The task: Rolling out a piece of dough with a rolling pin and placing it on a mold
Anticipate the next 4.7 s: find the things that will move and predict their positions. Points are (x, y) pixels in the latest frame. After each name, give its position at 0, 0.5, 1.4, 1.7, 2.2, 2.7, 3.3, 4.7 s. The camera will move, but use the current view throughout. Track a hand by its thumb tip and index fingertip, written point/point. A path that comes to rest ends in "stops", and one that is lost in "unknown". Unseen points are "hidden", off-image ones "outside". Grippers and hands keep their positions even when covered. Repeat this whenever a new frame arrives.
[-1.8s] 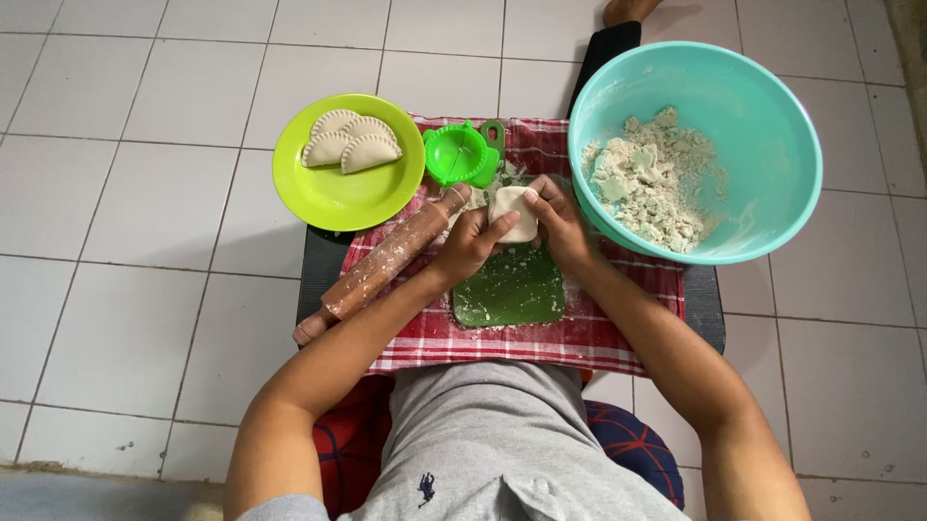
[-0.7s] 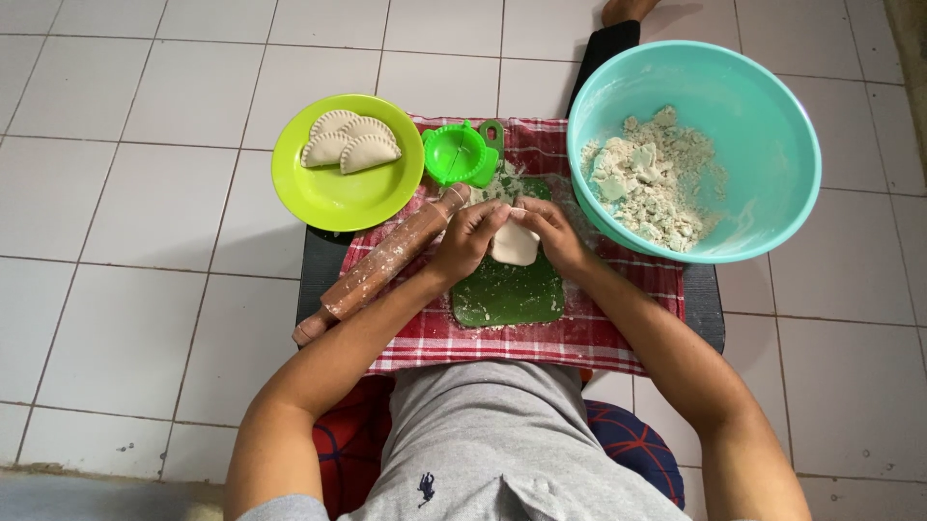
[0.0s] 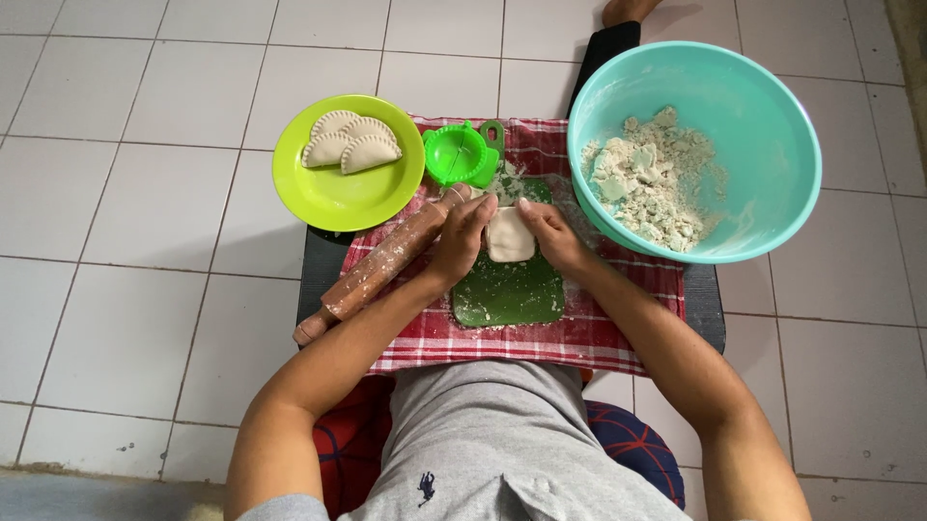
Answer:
left hand: (496, 198)/(487, 231) (502, 205)/(497, 238) (501, 200)/(495, 229) (499, 203)/(496, 233) (500, 200)/(501, 224) (504, 206)/(507, 222) stops
right hand: (517, 202)/(503, 229) (518, 204)/(508, 234) (506, 221)/(514, 245) (506, 224)/(512, 245) (506, 223)/(515, 244) (508, 218)/(507, 229) (521, 216)/(519, 228) (524, 218)/(522, 230)

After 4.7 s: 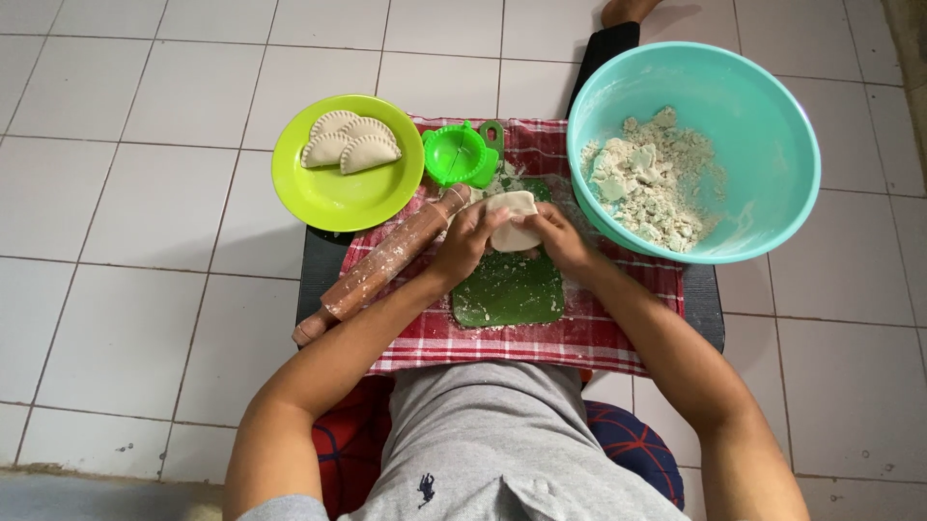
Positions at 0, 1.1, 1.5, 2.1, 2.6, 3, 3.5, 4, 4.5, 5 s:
left hand: (507, 208)/(514, 223) (495, 200)/(490, 225) (498, 204)/(499, 228) (503, 203)/(513, 215) (501, 209)/(509, 212) (514, 213)/(518, 219) (508, 200)/(511, 217) (502, 205)/(501, 218) (503, 205)/(501, 214) (514, 219)/(513, 229)
right hand: (524, 217)/(522, 229) (513, 224)/(511, 228) (527, 220)/(523, 223) (516, 219)/(515, 230) (516, 219)/(516, 230) (517, 224)/(522, 233) (510, 220)/(512, 229) (508, 227)/(519, 240) stops

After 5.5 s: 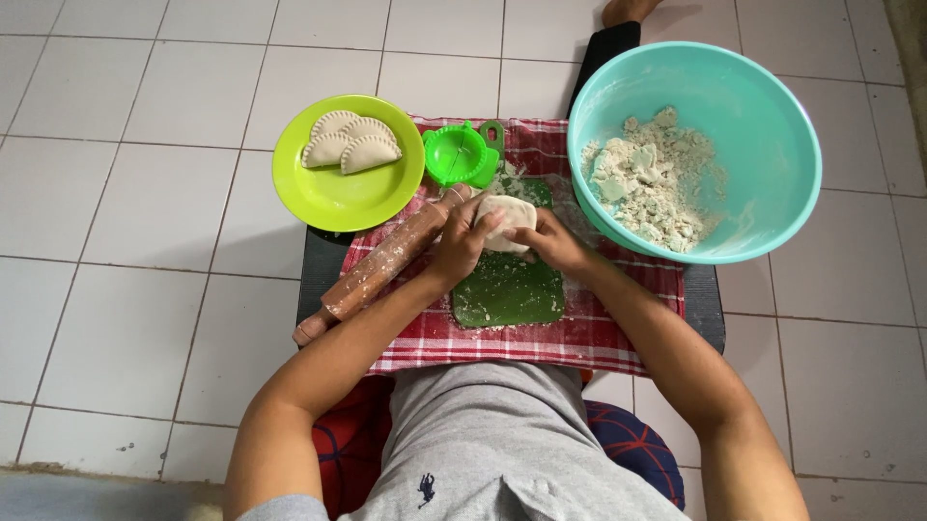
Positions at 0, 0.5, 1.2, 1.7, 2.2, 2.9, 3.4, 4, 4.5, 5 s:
left hand: (502, 211)/(506, 219) (499, 208)/(503, 218) (488, 198)/(492, 216) (497, 198)/(507, 213) (498, 199)/(507, 212) (489, 194)/(497, 218) (488, 191)/(499, 211) (505, 205)/(515, 224) (487, 208)/(500, 220) (496, 205)/(510, 219)
right hand: (504, 231)/(508, 240) (511, 227)/(511, 234) (514, 213)/(502, 210) (516, 212)/(506, 210) (522, 209)/(509, 208) (516, 206)/(504, 218) (516, 208)/(505, 221) (523, 208)/(514, 210) (519, 218)/(509, 231) (520, 213)/(511, 225)

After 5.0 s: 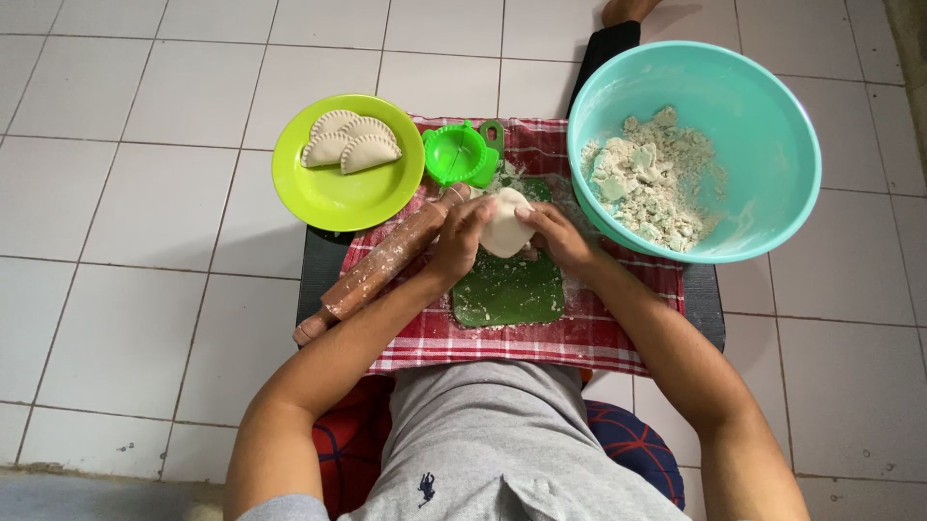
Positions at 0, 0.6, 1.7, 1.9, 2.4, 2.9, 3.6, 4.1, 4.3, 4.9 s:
flat piece of dough: (507, 223) (507, 222) (507, 204) (510, 202) (510, 210) (512, 213) (512, 224) (512, 224) (507, 219) (513, 233)
left hand: (495, 203)/(509, 217) (493, 197)/(503, 223) (503, 202)/(491, 221) (503, 191)/(494, 209) (509, 202)/(502, 215) (515, 207)/(504, 216) (511, 199)/(510, 199) (505, 200)/(506, 201) (504, 197)/(505, 198) (502, 220)/(496, 214)
right hand: (519, 211)/(510, 223) (515, 206)/(519, 235) (509, 210)/(515, 201) (510, 200)/(519, 197) (520, 198)/(521, 206) (522, 199)/(523, 208) (517, 201)/(521, 221) (526, 199)/(524, 220) (515, 206)/(516, 218) (519, 235)/(532, 229)

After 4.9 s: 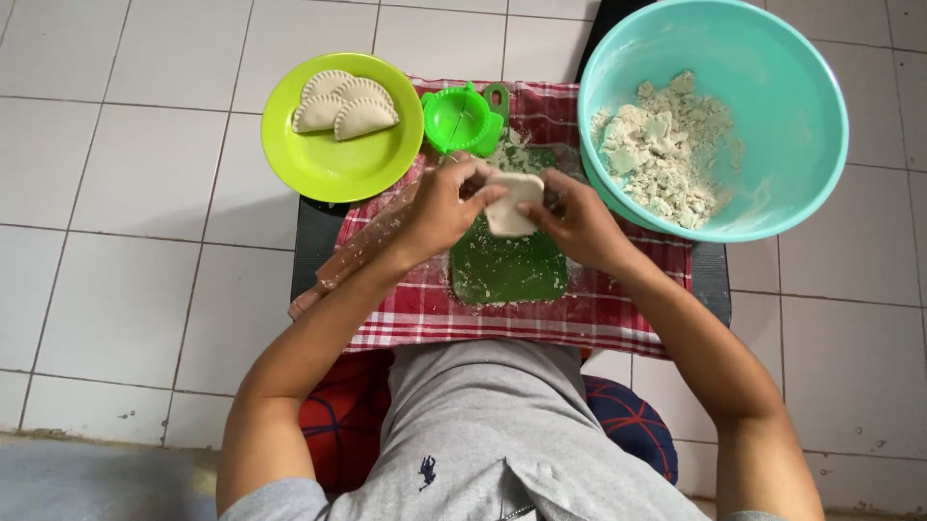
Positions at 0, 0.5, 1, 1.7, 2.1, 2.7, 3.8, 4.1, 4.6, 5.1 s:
flat piece of dough: (513, 204) (505, 238) (504, 239) (504, 246) (504, 246) (504, 246) (501, 245) (503, 245) (503, 245) (491, 220)
left hand: (501, 190)/(494, 184) (478, 218)/(478, 215) (418, 242)/(401, 200) (414, 246)/(389, 206) (413, 248)/(389, 206) (461, 212)/(456, 167) (475, 179)/(468, 163) stops
right hand: (519, 206)/(533, 199) (522, 245)/(519, 217) (506, 269)/(503, 213) (476, 199)/(477, 174) (475, 198)/(476, 197) (512, 217)/(506, 212) (508, 304)/(499, 239) (505, 317)/(486, 266) (507, 265)/(510, 216) (502, 227)/(493, 218)

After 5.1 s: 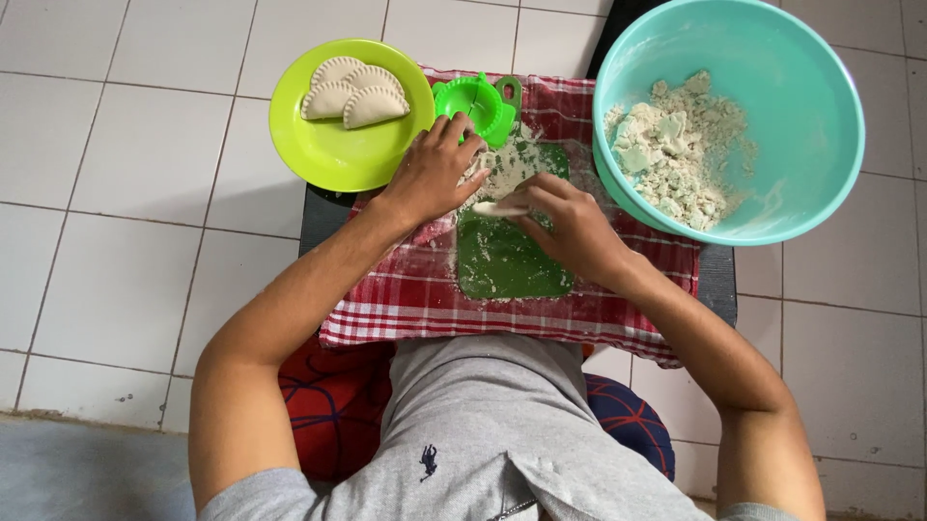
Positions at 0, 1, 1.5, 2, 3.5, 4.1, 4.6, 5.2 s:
flat piece of dough: (500, 210) (509, 250) stops
wooden rolling pin: hidden hidden hidden hidden (504, 262) (510, 219) (494, 237) (502, 275)
left hand: (483, 173)/(478, 151) (483, 174)/(477, 151) (485, 173)/(479, 154) (485, 174)/(480, 150) (492, 284)/(487, 239) (497, 190)/(498, 169) (471, 194)/(475, 184) (470, 267)/(474, 252)
right hand: (511, 217)/(503, 207) (511, 213)/(514, 210) (509, 254)/(508, 242) (481, 324)/(482, 251) (531, 285)/(534, 239) (541, 196)/(532, 170) (540, 242)/(535, 208) (540, 294)/(543, 239)

